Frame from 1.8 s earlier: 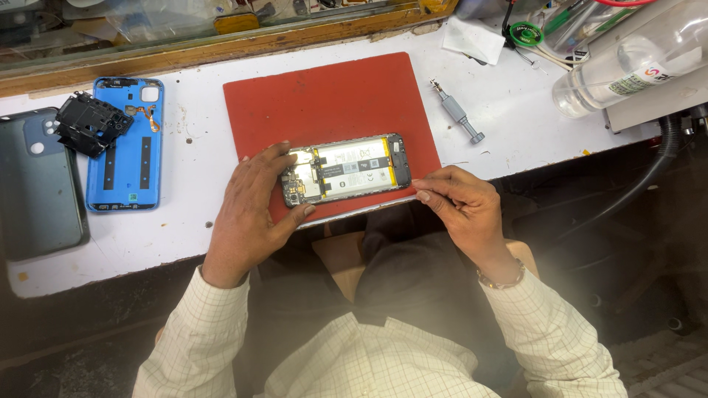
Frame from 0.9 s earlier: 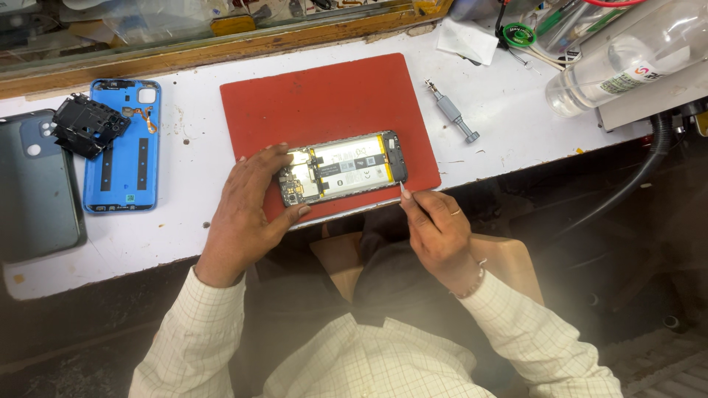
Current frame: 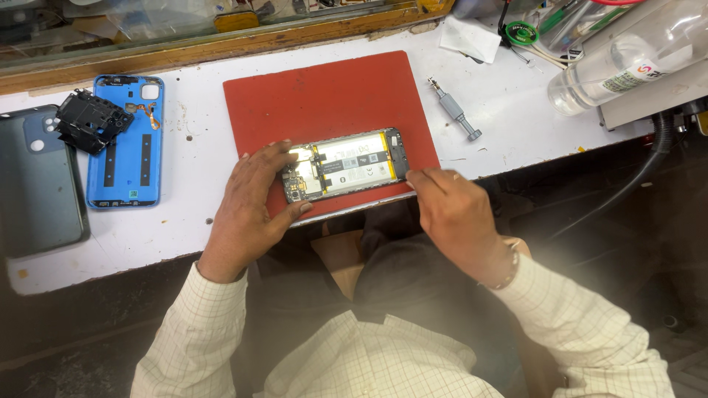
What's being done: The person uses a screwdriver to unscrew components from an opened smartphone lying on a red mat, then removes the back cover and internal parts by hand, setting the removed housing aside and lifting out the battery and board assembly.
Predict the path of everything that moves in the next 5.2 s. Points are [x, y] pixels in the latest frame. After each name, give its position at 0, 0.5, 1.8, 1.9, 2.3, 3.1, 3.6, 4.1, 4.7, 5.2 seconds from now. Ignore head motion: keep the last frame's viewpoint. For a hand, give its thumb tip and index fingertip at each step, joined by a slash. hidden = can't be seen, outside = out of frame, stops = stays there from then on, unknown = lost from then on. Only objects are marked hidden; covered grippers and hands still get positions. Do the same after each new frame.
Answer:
small black speaker module: [397, 154] [404, 163] [438, 148] stops
left hand: [308, 206]/[293, 157] [308, 206]/[291, 158] [305, 204]/[287, 156] [305, 205]/[288, 157] [304, 206]/[287, 158] [303, 207]/[287, 158] [303, 210]/[280, 168] [301, 212]/[279, 172] [296, 210]/[275, 170] [302, 210]/[281, 162]
right hand: [422, 189]/[412, 175] [416, 186]/[418, 178] [463, 145]/[464, 141] [458, 142]/[460, 137] [456, 141]/[451, 133] [475, 133]/[477, 124] [474, 140]/[481, 131] [476, 141]/[482, 131] outside [680, 74]/[691, 63]

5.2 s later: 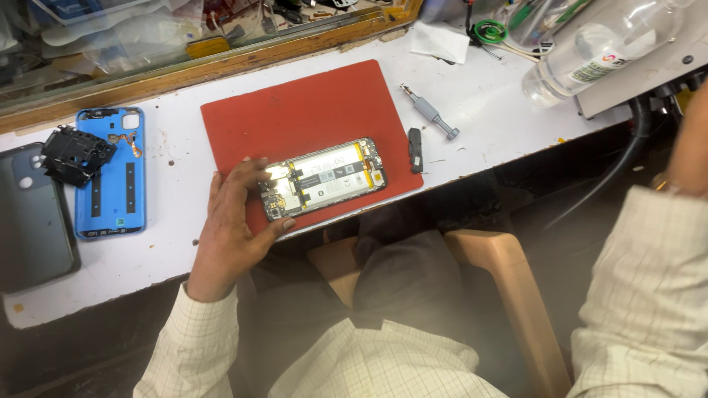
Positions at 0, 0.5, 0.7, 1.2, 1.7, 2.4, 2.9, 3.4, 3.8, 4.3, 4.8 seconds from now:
small black speaker module: [415, 150] [415, 151] [415, 151] [417, 149] [420, 144] [479, 111] [474, 112] stops
left hand: [291, 222]/[266, 177] [290, 224]/[264, 186] [289, 225]/[264, 186] [289, 226]/[262, 187] [289, 227]/[261, 187] [287, 228]/[263, 188] [288, 227]/[262, 188] [292, 226]/[265, 188] stops
right hand: [654, 57]/[664, 46] [413, 176]/[415, 137] [415, 177]/[412, 134] [420, 172]/[417, 135] [431, 165]/[431, 128] [493, 125]/[491, 118] [446, 154]/[443, 145] [396, 171]/[382, 159] [393, 170]/[380, 157] [394, 158]/[380, 153] [393, 157]/[380, 154]

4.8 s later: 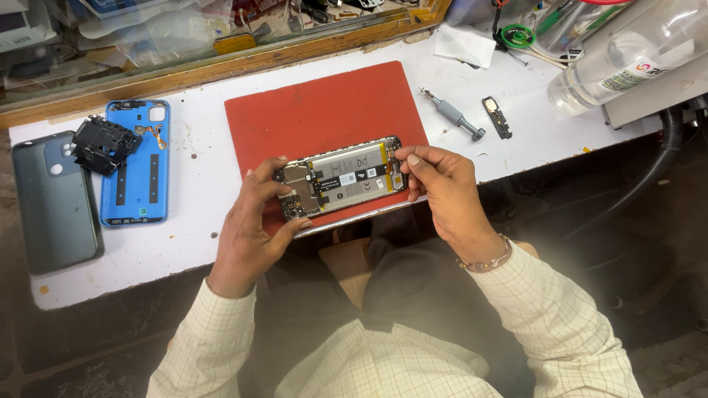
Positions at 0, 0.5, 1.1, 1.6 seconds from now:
right hand: [411, 160]/[398, 156] [410, 173]/[407, 160] [397, 167]/[406, 160] [399, 165]/[407, 163]

